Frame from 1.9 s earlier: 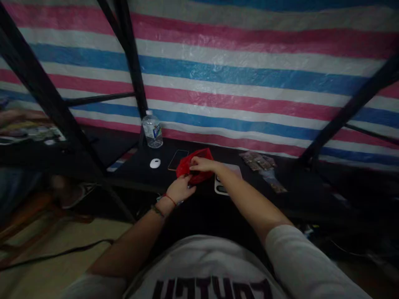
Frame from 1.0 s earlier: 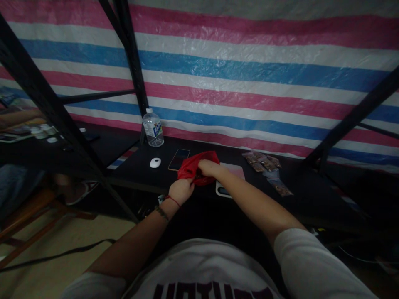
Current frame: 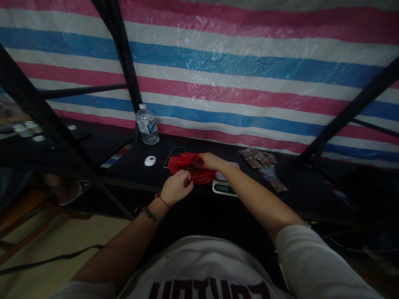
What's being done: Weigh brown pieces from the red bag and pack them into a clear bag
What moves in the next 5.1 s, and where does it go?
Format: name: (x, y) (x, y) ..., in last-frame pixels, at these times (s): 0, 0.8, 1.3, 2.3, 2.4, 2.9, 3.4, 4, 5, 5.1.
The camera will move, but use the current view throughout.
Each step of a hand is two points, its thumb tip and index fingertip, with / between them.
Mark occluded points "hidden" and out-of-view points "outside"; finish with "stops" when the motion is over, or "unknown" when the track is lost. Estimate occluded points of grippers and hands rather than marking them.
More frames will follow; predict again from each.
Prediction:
red plastic bag: (192, 168) (192, 167) (192, 167) (193, 166) (193, 166) (193, 167) (195, 162) (194, 167) (196, 160) (195, 160)
left hand: (191, 182)/(190, 182) (192, 178)/(187, 181) (190, 175)/(189, 174) (192, 179)/(186, 175) (192, 179)/(187, 174) (189, 175)/(188, 175) (189, 173)/(191, 166) (195, 184)/(187, 175) (190, 173)/(192, 165) (189, 174)/(191, 165)
right hand: (200, 168)/(196, 163) (199, 173)/(193, 171) (197, 173)/(190, 168) (199, 169)/(194, 166) (198, 169)/(193, 167) (195, 171)/(189, 171) unknown

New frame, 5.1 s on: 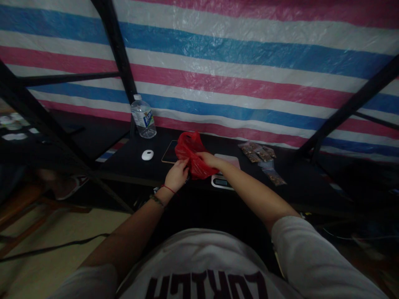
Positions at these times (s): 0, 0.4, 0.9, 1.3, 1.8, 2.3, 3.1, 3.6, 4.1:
handful of brown pieces: hidden (200, 155) (221, 152) (231, 161) stops
small clear plastic bag: hidden hidden hidden (199, 192) (212, 177) (211, 172) (213, 177) (248, 216) hidden
right hand: (196, 164)/(191, 161) (199, 162)/(195, 154) (219, 158)/(218, 150) (229, 166)/(229, 159) (228, 159)/(228, 162) (215, 176)/(214, 175) (219, 177)/(212, 178) (248, 205)/(248, 211) (251, 234)/(252, 233)

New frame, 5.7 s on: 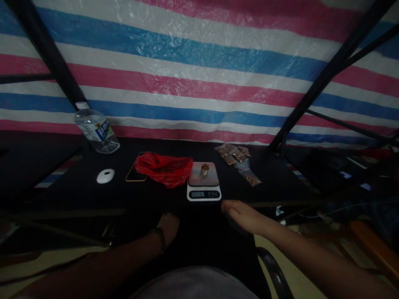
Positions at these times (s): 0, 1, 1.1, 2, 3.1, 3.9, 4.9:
small clear plastic bag: hidden (186, 187) (187, 187) (188, 193) (184, 193) (176, 186) (183, 188)
left hand: (180, 226)/(179, 230) (182, 190)/(183, 177) (183, 190)/(185, 178) (190, 209)/(192, 179) (190, 203)/(190, 184) (183, 189)/(182, 180) (190, 195)/(186, 179)
right hand: (227, 210)/(224, 216) (202, 183)/(200, 183) (199, 184)/(196, 184) (188, 196)/(187, 193) (208, 167)/(209, 161) (204, 173)/(206, 166) (202, 174)/(204, 164)

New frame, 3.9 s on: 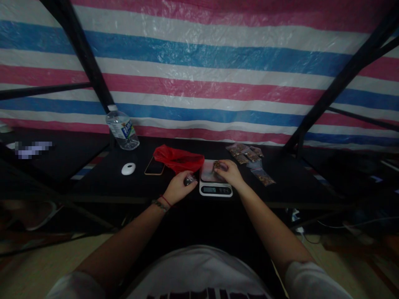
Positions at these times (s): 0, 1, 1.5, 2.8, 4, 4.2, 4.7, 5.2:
handful of brown pieces: (218, 167) (217, 163) (201, 177) (207, 176) hidden hidden hidden hidden
small clear plastic bag: (190, 179) (196, 181) (194, 181) (188, 177) (157, 184) (163, 187) (162, 185) (159, 186)
left hand: (196, 182)/(194, 174) (203, 188)/(199, 173) (202, 189)/(198, 172) (196, 182)/(190, 162) (169, 170)/(165, 168) (174, 174)/(172, 173) stops
right hand: (216, 170)/(218, 163) (214, 169)/(216, 160) (205, 181)/(200, 172) (206, 184)/(201, 171) (186, 162)/(184, 162) (184, 161)/(183, 162) (180, 165)/(176, 165) (180, 166)/(175, 163)

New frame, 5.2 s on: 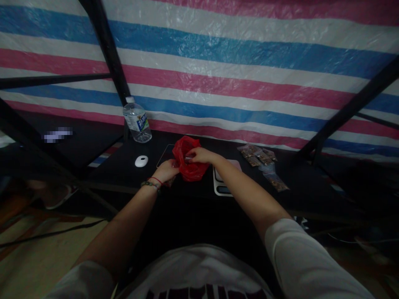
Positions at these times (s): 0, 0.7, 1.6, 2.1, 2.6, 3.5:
right hand: (191, 162)/(187, 159) (191, 165)/(185, 163) (194, 166)/(189, 163) (193, 167)/(185, 163) (198, 164)/(192, 160) (199, 167)/(191, 162)

